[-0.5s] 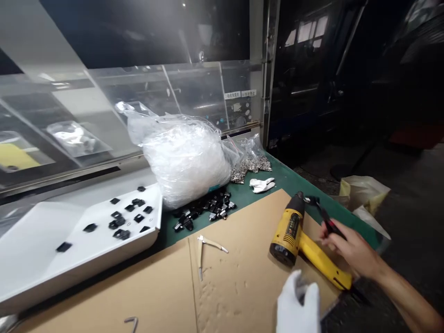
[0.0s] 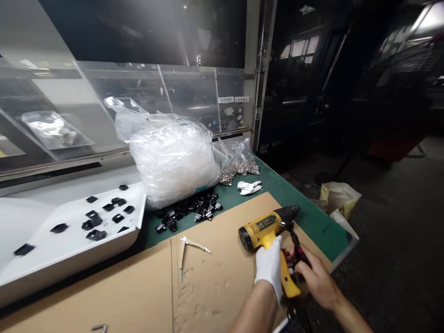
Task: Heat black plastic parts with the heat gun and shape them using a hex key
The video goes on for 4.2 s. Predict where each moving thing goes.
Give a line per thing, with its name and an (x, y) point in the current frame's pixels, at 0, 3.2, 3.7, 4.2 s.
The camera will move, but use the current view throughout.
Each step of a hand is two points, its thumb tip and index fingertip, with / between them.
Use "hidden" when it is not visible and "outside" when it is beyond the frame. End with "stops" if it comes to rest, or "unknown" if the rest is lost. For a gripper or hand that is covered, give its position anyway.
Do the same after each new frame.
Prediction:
yellow heat gun: (266, 233) hidden (190, 285) (189, 286)
red and black pliers: (298, 250) (270, 257) stops
black plastic part with metal insert: (289, 226) (256, 236) stops
right hand: (296, 263)/(291, 258) (277, 277)/(265, 272) stops

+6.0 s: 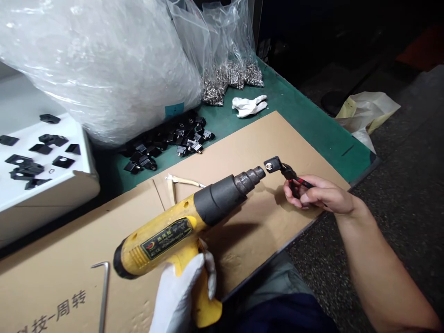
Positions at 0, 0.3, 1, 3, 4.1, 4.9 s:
red and black pliers: (296, 181) (297, 183) (296, 183) (277, 191) stops
black plastic part with metal insert: (273, 165) (273, 167) (273, 168) (266, 163) stops
right hand: (303, 203)/(288, 198) (305, 204)/(290, 199) (305, 204)/(290, 200) (271, 203)/(270, 194) (269, 204)/(268, 196) (268, 204)/(266, 195)

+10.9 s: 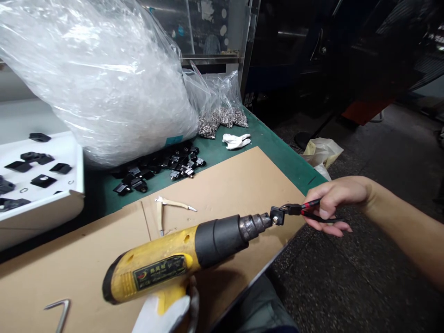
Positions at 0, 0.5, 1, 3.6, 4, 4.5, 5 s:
yellow heat gun: hidden hidden (177, 261) (238, 199) stops
red and black pliers: (309, 210) (309, 210) (307, 210) (232, 249) (165, 296) (175, 293) (178, 301)
black plastic part with metal insert: (277, 216) (278, 215) (277, 216) (217, 227) (132, 276) (153, 270) (154, 274)
metal hex key: (63, 314) (63, 314) (63, 314) (63, 314) outside outside outside
right hand: (324, 218)/(321, 232) (326, 219)/(322, 232) (325, 220)/(321, 232) (221, 282)/(219, 266) (164, 314)/(158, 316) (168, 319)/(165, 320) (173, 324)/(168, 321)

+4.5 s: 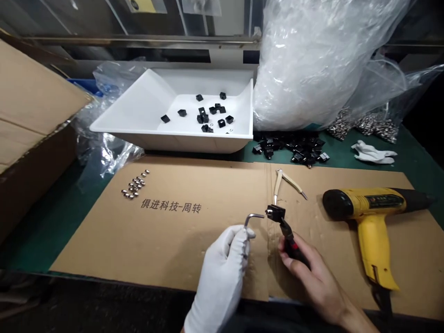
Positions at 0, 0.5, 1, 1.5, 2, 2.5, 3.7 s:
red and black pliers: (291, 242) (290, 249) (294, 255) (294, 262) (293, 266) (290, 271) (280, 277)
black plastic part with metal insert: (275, 213) (273, 216) (270, 226) (273, 231) (273, 235) (275, 235) (268, 236)
metal hex key: (247, 225) (247, 227) (253, 238) (258, 242) (259, 243) (259, 241) (255, 242)
left hand: (244, 231)/(250, 242) (244, 236)/(252, 242) (251, 245)/(259, 251) (254, 250)/(259, 266) (254, 251)/(259, 272) (257, 247)/(262, 267) (252, 249)/(256, 275)
right hand: (285, 255)/(277, 253) (283, 261)/(277, 255) (293, 273)/(284, 267) (294, 287)/(286, 282) (294, 299)/(286, 291) (288, 309)/(281, 296) (272, 310)/(268, 299)

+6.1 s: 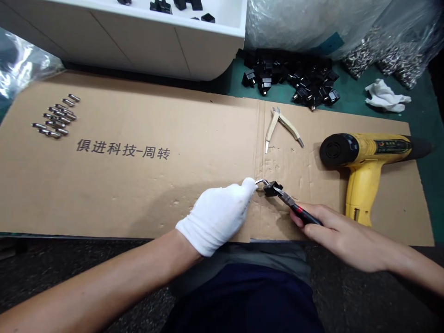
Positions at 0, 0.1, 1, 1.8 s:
red and black pliers: (297, 209) (295, 219) (305, 225) (303, 225)
black plastic part with metal insert: (273, 189) (271, 201) (279, 203) (276, 204)
left hand: (240, 195)/(245, 189) (238, 196)/(243, 193) (245, 197)/(243, 197) (251, 198)/(247, 208)
right hand: (303, 225)/(295, 230) (305, 230)/(297, 233) (313, 240)/(294, 225) (315, 242)/(298, 232)

